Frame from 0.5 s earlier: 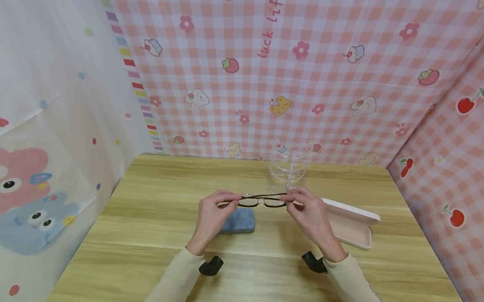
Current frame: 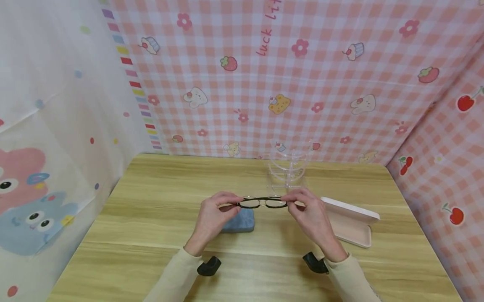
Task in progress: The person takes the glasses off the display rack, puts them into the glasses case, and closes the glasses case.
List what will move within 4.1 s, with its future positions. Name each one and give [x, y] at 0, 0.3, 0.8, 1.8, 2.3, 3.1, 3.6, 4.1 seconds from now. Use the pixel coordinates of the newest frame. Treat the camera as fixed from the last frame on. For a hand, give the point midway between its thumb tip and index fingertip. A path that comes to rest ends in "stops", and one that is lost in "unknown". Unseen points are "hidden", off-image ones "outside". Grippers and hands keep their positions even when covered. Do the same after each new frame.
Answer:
black-framed glasses: [262, 201] [266, 203] [278, 206] [312, 215] [329, 220] [339, 223] stops
left hand: [241, 202] [246, 203] [256, 203] [286, 209] [301, 209] [313, 211] stops
right hand: [283, 199] [288, 200] [299, 204] [332, 211] [347, 217] [357, 221] [359, 224] [366, 223]

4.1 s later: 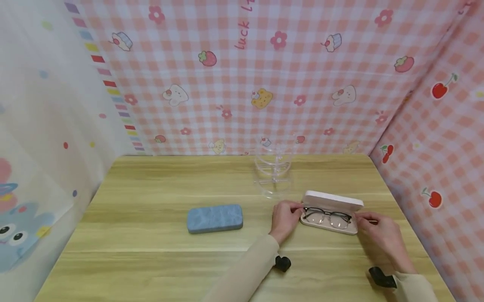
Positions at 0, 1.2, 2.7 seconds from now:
right hand: [351, 213] [344, 203] [340, 218]

